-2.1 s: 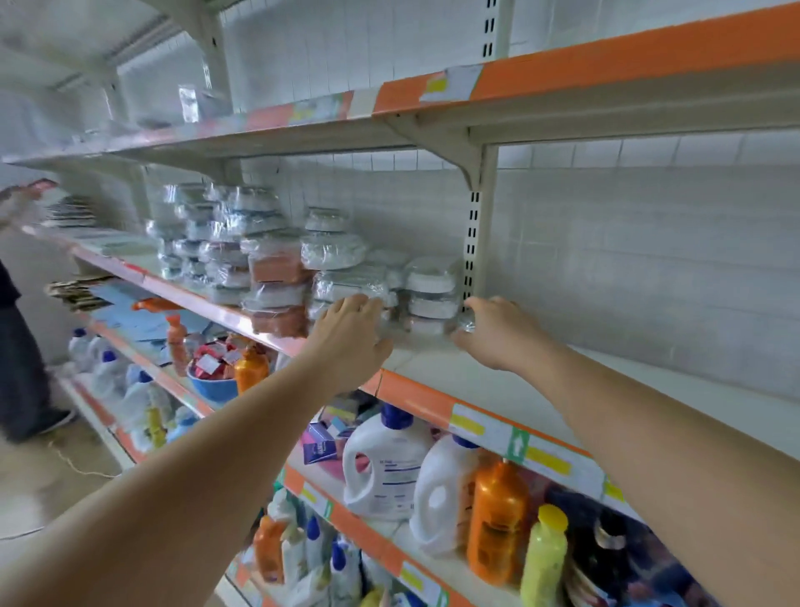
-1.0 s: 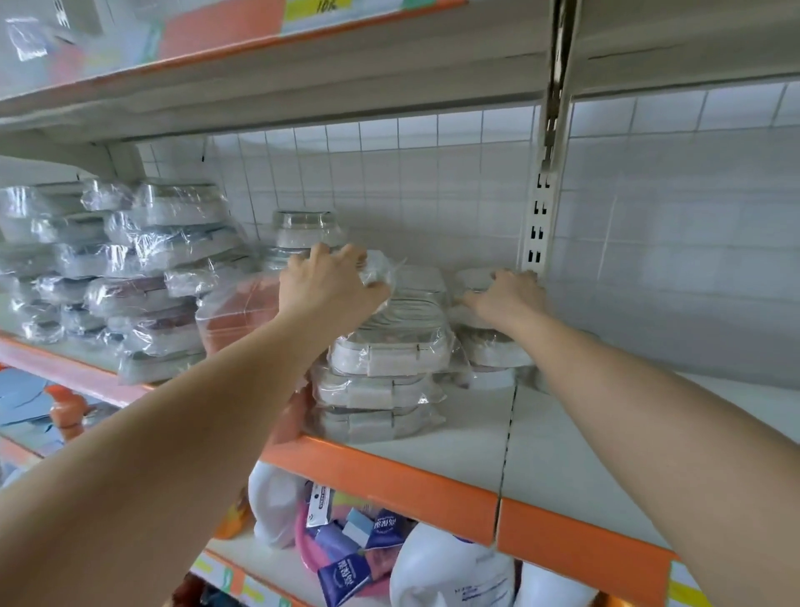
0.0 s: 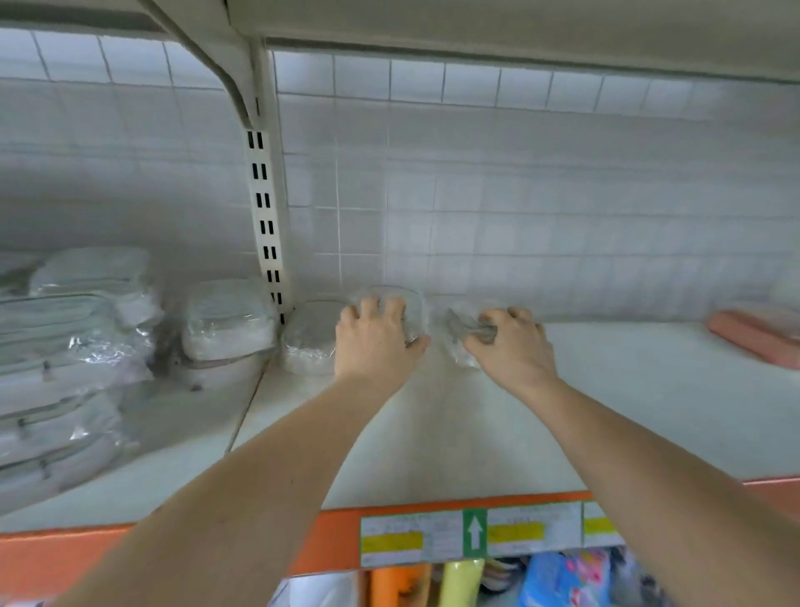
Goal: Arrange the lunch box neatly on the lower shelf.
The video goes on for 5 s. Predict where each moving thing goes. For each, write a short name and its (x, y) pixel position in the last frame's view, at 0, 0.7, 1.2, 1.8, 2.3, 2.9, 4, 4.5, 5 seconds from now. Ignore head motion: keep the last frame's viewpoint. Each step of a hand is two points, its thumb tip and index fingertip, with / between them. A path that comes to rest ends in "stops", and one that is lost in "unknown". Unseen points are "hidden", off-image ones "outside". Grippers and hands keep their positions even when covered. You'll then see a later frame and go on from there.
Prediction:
wrapped grey-lid lunch box: (398, 317) (399, 340) stops
wrapped grey-lid lunch box: (62, 350) (62, 350) (62, 350) (62, 349) (78, 287) (451, 268) (551, 342) (537, 335) (536, 347)
wrapped grey-lid lunch box: (229, 319) (229, 319) (229, 319) (204, 320) (229, 288) (533, 271) (633, 344) (590, 334) (602, 339)
left hand: (426, 333)/(396, 308) (399, 359)/(380, 313) (219, 282)/(224, 242) (47, 394)/(88, 285) (70, 339)/(72, 215) (471, 307)/(447, 232) (577, 372)/(551, 323) (553, 357)/(529, 311) (505, 328)/(480, 278)
right hand: (465, 332)/(479, 314) (446, 340)/(461, 325) (286, 310)/(294, 290) (127, 304)/(217, 321) (196, 289)/(239, 251) (528, 279)/(548, 257) (633, 346)/(637, 326) (582, 344)/(587, 318) (540, 315)/(536, 293)

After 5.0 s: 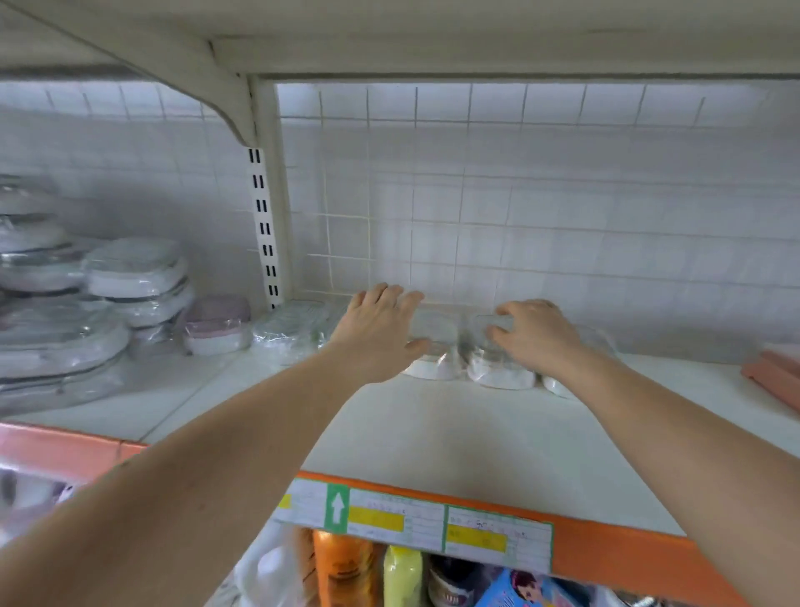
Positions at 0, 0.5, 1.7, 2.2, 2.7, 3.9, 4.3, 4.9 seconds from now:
pink box with clear lid: outside outside outside (18, 225) (271, 274) (607, 292) (754, 328) outside
wrapped grey-lid lunch box: (56, 338) (56, 338) (45, 341) (139, 302) (421, 317) (649, 372) (656, 372) (656, 372)
left hand: (433, 330)/(422, 281) (122, 270)/(108, 214) outside outside (290, 281)/(289, 232) (629, 301)/(578, 257) (768, 349)/(736, 274) outside
right hand: (486, 324)/(497, 304) (206, 294)/(222, 267) (2, 375)/(65, 298) (93, 336)/(146, 257) (385, 351)/(449, 285) (678, 341)/(682, 350) (752, 301)/(720, 333) outside

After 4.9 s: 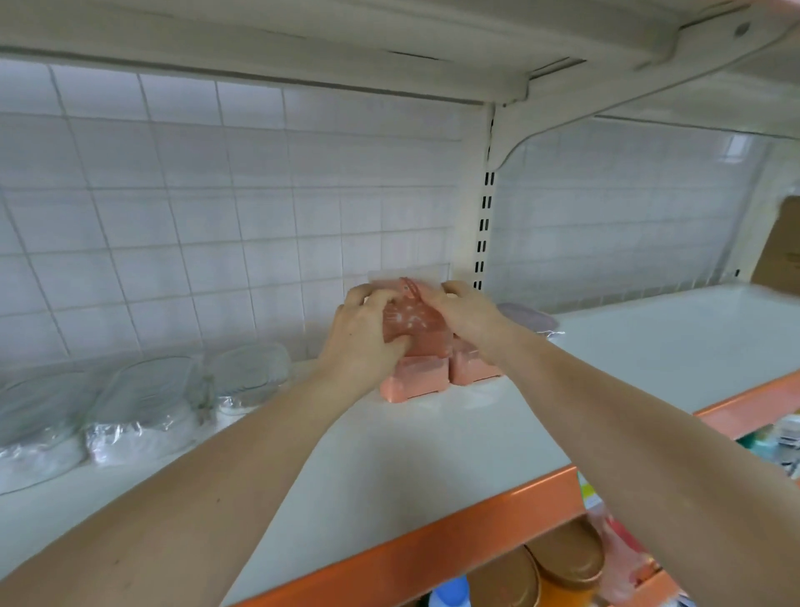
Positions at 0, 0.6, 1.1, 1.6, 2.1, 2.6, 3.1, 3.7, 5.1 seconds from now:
wrapped grey-lid lunch box: outside outside outside outside outside outside outside hidden (172, 329)
left hand: (404, 337)/(402, 291) (387, 349)/(375, 313) (78, 425)/(53, 350) unknown
right hand: (418, 281)/(428, 290) (422, 285)/(423, 275) (219, 320)/(231, 291) unknown

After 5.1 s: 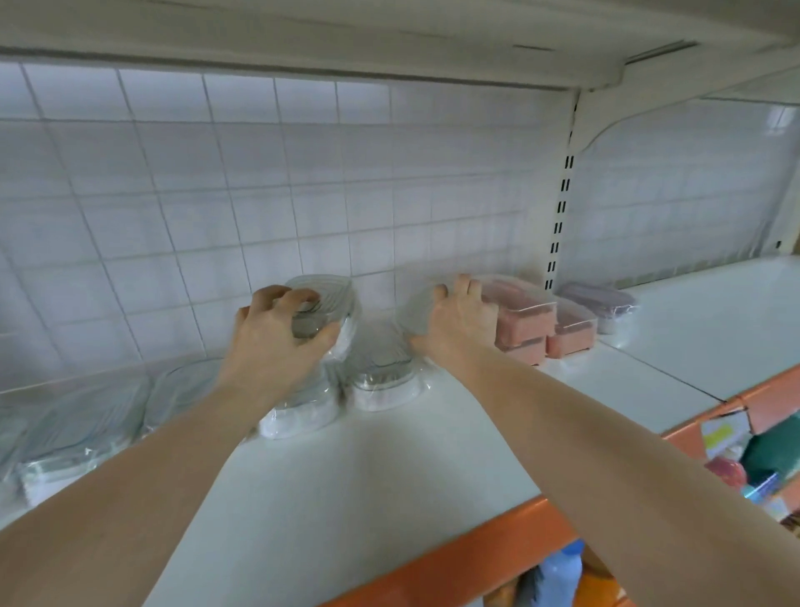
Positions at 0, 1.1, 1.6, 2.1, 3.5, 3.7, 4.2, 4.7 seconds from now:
wrapped grey-lid lunch box: (321, 313) (276, 322) outside outside outside stops
wrapped grey-lid lunch box: (431, 319) (460, 342) (445, 353) stops
left hand: (333, 322)/(317, 293) (292, 329)/(272, 300) outside outside unknown
right hand: (403, 333)/(444, 292) (370, 352)/(387, 338) (119, 396)/(141, 359) outside unknown

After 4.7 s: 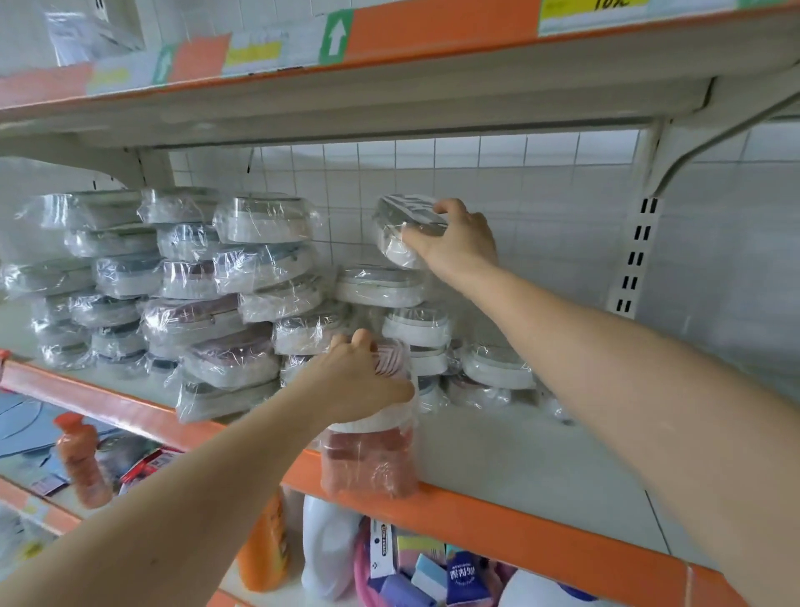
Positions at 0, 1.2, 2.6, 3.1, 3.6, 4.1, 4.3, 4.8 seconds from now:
wrapped purple-lid lunch box: (378, 382) (746, 359) hidden hidden hidden hidden hidden hidden
wrapped grey-lid lunch box: (410, 230) (774, 395) hidden hidden hidden hidden hidden (797, 400)
left hand: (416, 382)/(378, 338) (752, 382)/(691, 322) unknown
right hand: (406, 221)/(432, 202) (789, 379)/(799, 374) unknown

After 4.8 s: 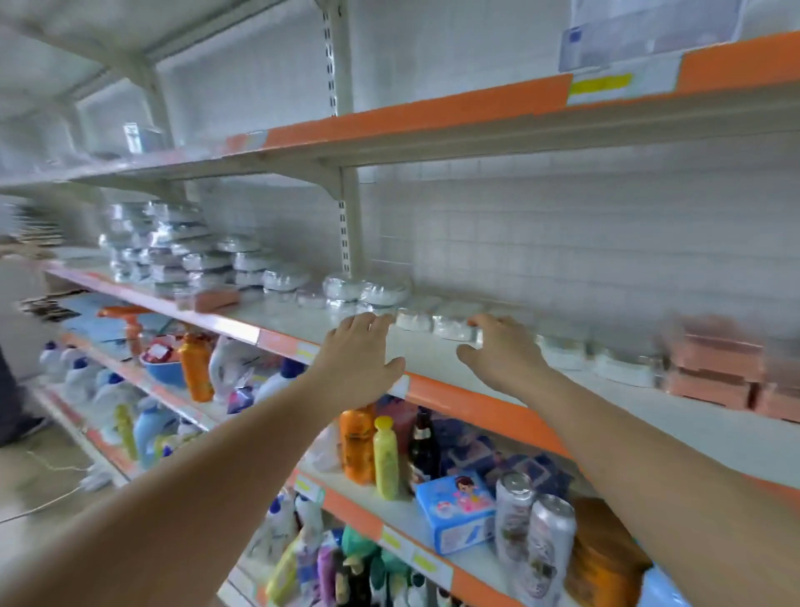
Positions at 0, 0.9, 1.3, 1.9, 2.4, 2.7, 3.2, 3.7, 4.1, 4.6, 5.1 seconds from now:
pink box with clear lid: (208, 298) (208, 298) (198, 292) (209, 300) (207, 299) (230, 282) (309, 271) (356, 272) (400, 266) (473, 295) (637, 291)
wrapped grey-lid lunch box: (238, 244) (238, 244) (218, 240) (231, 243) (221, 237) (232, 240) (320, 241) (385, 282) (359, 271) (359, 271) hidden
left hand: (403, 349)/(392, 305) (196, 295)/(188, 274) (197, 294)/(203, 277) (210, 294)/(206, 286) (208, 292)/(206, 283) (230, 271)/(228, 265) (308, 265)/(309, 251) (362, 266)/(353, 249) (394, 263)/(393, 242) (461, 251)/(468, 255) (622, 245)/(610, 260)
right hand: (458, 344)/(467, 317) (233, 278)/(243, 273) (216, 251)/(227, 245) (225, 248)/(241, 231) (222, 243)/(240, 224) (239, 251)/(259, 230) (335, 255)/(366, 234) (392, 280)/(411, 289) (404, 253)/(403, 265) (474, 265)/(463, 270) (590, 284)/(643, 250)

